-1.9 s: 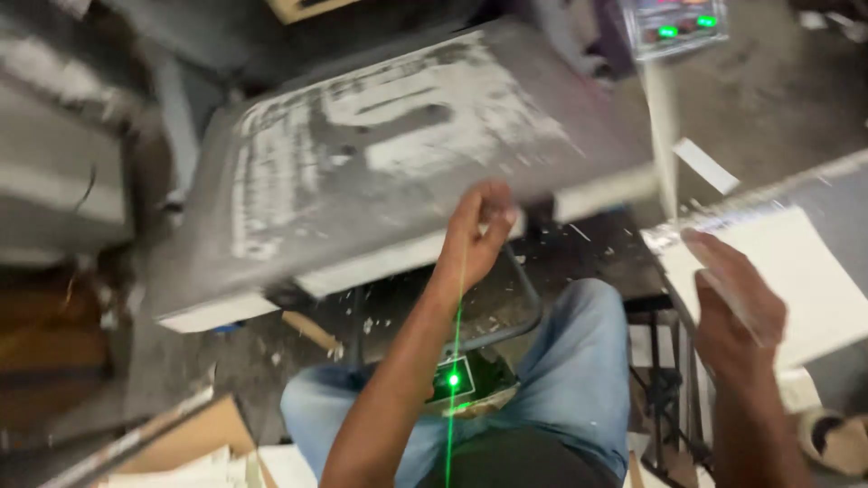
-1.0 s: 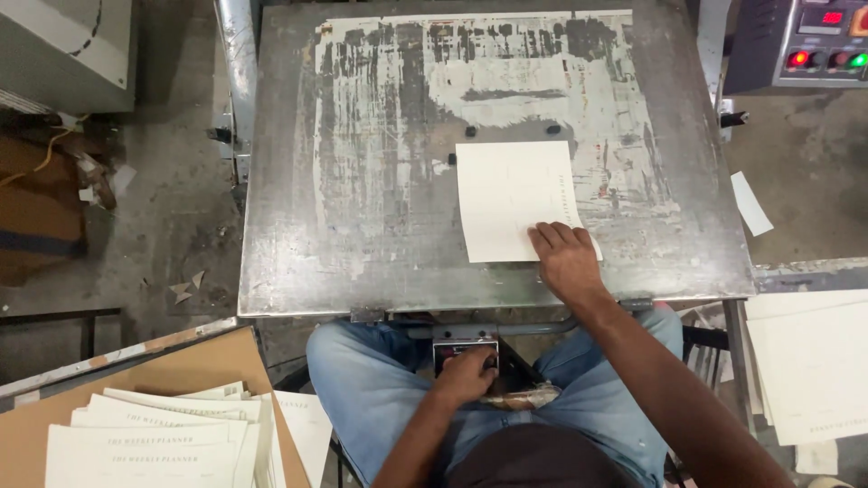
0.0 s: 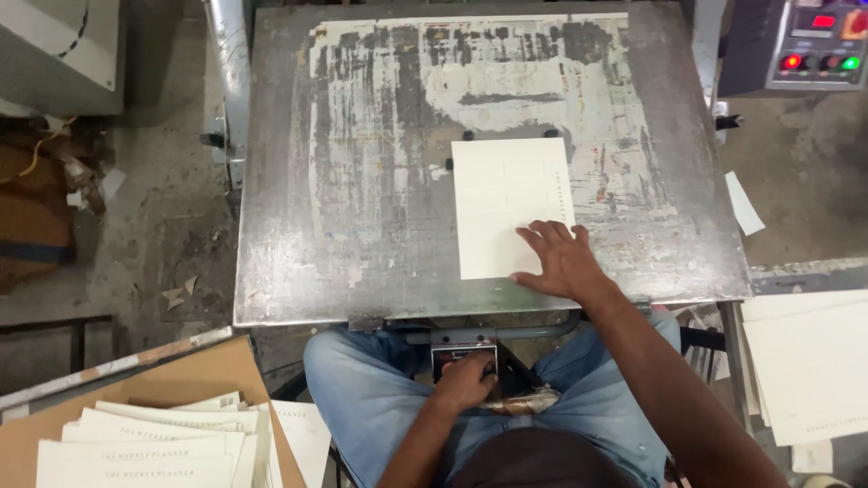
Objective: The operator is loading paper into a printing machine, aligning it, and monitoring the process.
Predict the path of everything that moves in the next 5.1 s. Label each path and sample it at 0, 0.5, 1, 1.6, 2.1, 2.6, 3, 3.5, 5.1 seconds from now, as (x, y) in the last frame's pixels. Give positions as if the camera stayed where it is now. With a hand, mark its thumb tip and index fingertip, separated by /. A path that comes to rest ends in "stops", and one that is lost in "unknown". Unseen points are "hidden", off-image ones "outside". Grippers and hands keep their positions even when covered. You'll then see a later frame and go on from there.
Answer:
cream weekly planner sheet: (514, 207) (504, 212) (507, 63) hidden hidden (492, 38) (502, 192) (487, 195) hidden
cream weekly planner sheet: (816, 373) (816, 373) (816, 373) (816, 373) (823, 340) (823, 336) (836, 347) (829, 340) (809, 286)
left hand: (495, 380)/(492, 360) (494, 379)/(489, 359) (476, 368)/(476, 358) (460, 365)/(462, 351) (456, 361)/(457, 348) (465, 346)/(468, 330) (514, 266)/(515, 235) (502, 262)/(509, 224) unknown
right hand: (519, 277)/(526, 230) (502, 227)/(518, 193) (499, 105)/(517, 63) (721, 354)/(772, 342) (741, 377)/(764, 353) (710, 357)/(758, 341) (704, 324)/(733, 302) (715, 323)/(727, 300) (722, 301)/(753, 283)

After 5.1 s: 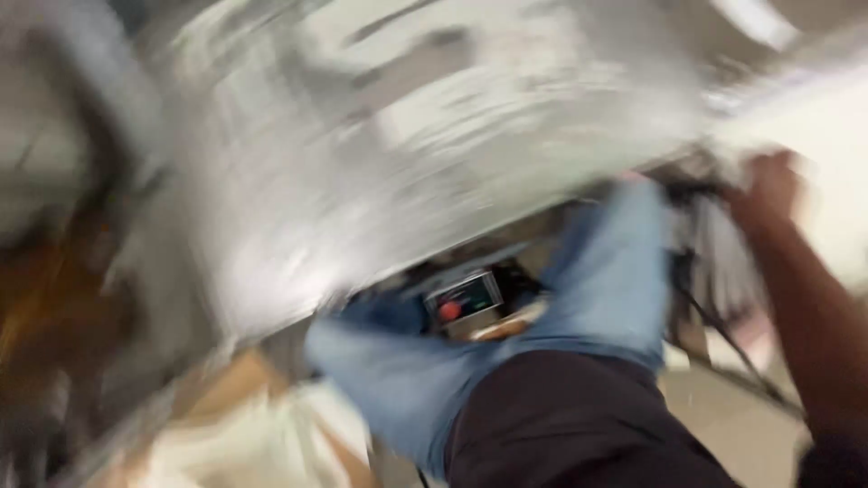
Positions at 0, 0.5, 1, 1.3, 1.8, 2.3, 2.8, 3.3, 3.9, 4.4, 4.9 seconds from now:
cream weekly planner sheet: (816, 156) (847, 202) (846, 204) (847, 201) (804, 121) (496, 225) (504, 213) (484, 195) (493, 186) (488, 178) (503, 169)
right hand: (721, 197)/(753, 169) (725, 222)/(729, 190) (718, 226)/(723, 191) (720, 224)/(739, 201) (750, 175)/(764, 178) (494, 324)/(497, 301) (554, 246)/(550, 231) (561, 199)/(550, 187) (555, 186)/(553, 165) (558, 179)/(551, 162) (545, 197)/(537, 195)

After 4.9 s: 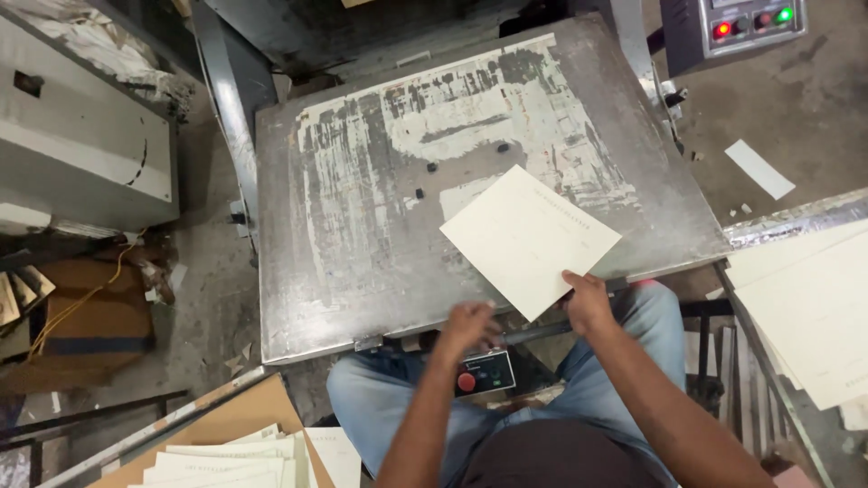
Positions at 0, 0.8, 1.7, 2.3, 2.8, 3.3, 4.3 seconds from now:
cream weekly planner sheet: (529, 241) (501, 233) (494, 223) (496, 221) (494, 220) stops
left hand: (485, 302)/(488, 306) (461, 285)/(469, 291) (460, 288)/(445, 264) (459, 289)/(451, 269) (457, 289)/(448, 270) (456, 290)/(447, 272) (484, 384)/(485, 376)
right hand: (565, 271)/(557, 269) (560, 274)/(566, 258) (553, 265)/(554, 247) (549, 272)/(549, 243) (549, 272)/(549, 241) (548, 271)/(550, 240) (542, 260)/(551, 235)

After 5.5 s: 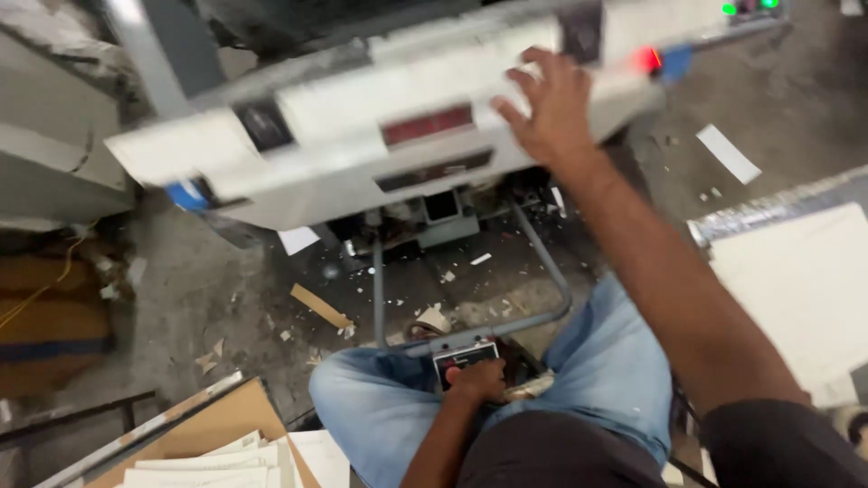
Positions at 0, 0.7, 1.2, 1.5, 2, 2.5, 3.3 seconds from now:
left hand: (500, 386)/(499, 368) (478, 377)/(480, 359) (478, 373)/(478, 357) (480, 376)/(478, 360) (480, 359)/(481, 343) (447, 284)/(430, 259) (441, 283)/(433, 256)
right hand: (492, 120)/(510, 89) (686, 313)/(696, 300) (728, 317)/(780, 295) (727, 308)/(763, 290) (739, 305)/(785, 292) (620, 243)/(625, 224) (532, 206)/(535, 213)

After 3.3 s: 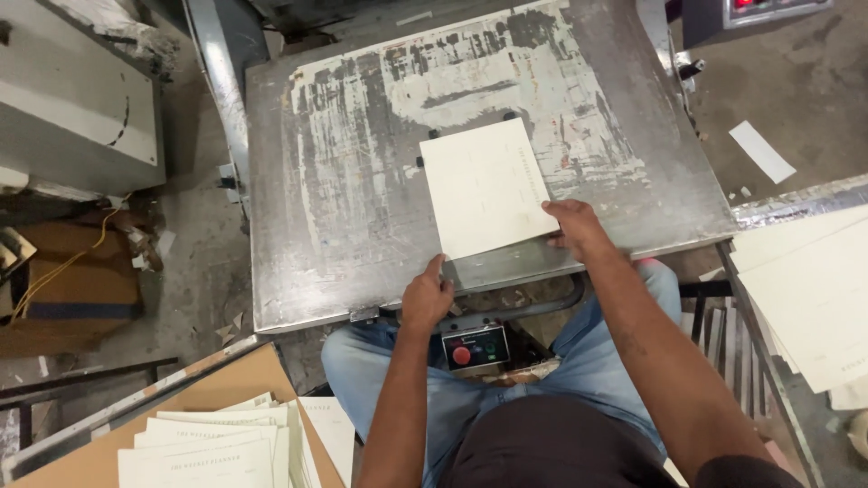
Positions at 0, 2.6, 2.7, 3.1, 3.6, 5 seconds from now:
cream weekly planner sheet: (811, 298) (837, 294) (837, 295) (846, 290) (840, 291) (829, 281)
right hand: (542, 207)/(545, 214) (819, 383)/(817, 382) (821, 384)/(824, 385) (796, 372)/(846, 377) (754, 363)/(802, 349) (771, 327)/(781, 317)

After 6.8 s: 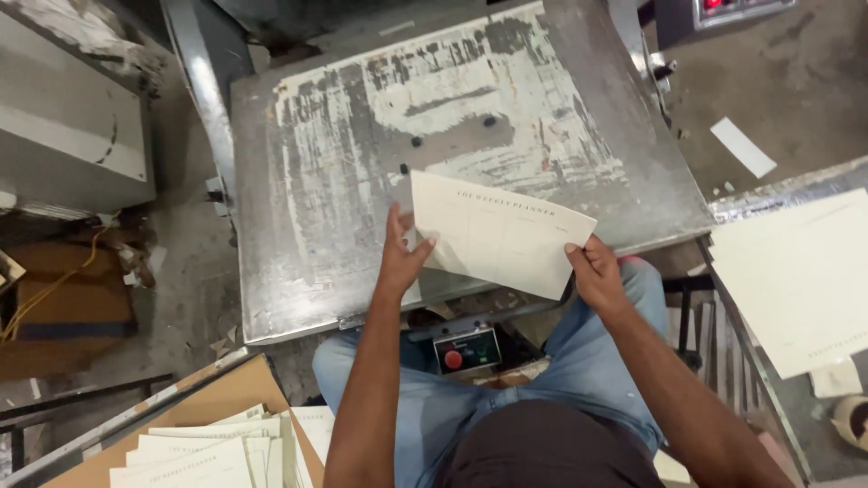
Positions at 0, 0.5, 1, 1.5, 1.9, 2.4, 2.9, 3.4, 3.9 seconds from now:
cream weekly planner sheet: (499, 233) (494, 229) (484, 232) (486, 216) (500, 195) (480, 198) (475, 197) (467, 192) (463, 191)
left hand: (432, 240)/(404, 208) (427, 254)/(424, 238) (424, 263)/(424, 254) (409, 241)/(406, 228) (452, 256)/(438, 244) (445, 258)/(438, 243) (444, 268)/(431, 244) (469, 342)/(468, 339) (482, 363)/(480, 356)
right hand: (569, 245)/(559, 235) (557, 225)/(555, 208) (560, 223)/(555, 198) (570, 204)/(565, 193) (566, 222)/(564, 216) (538, 235)/(542, 221) (530, 246)/(531, 220) (527, 240)/(536, 206) (520, 246)/(530, 213)

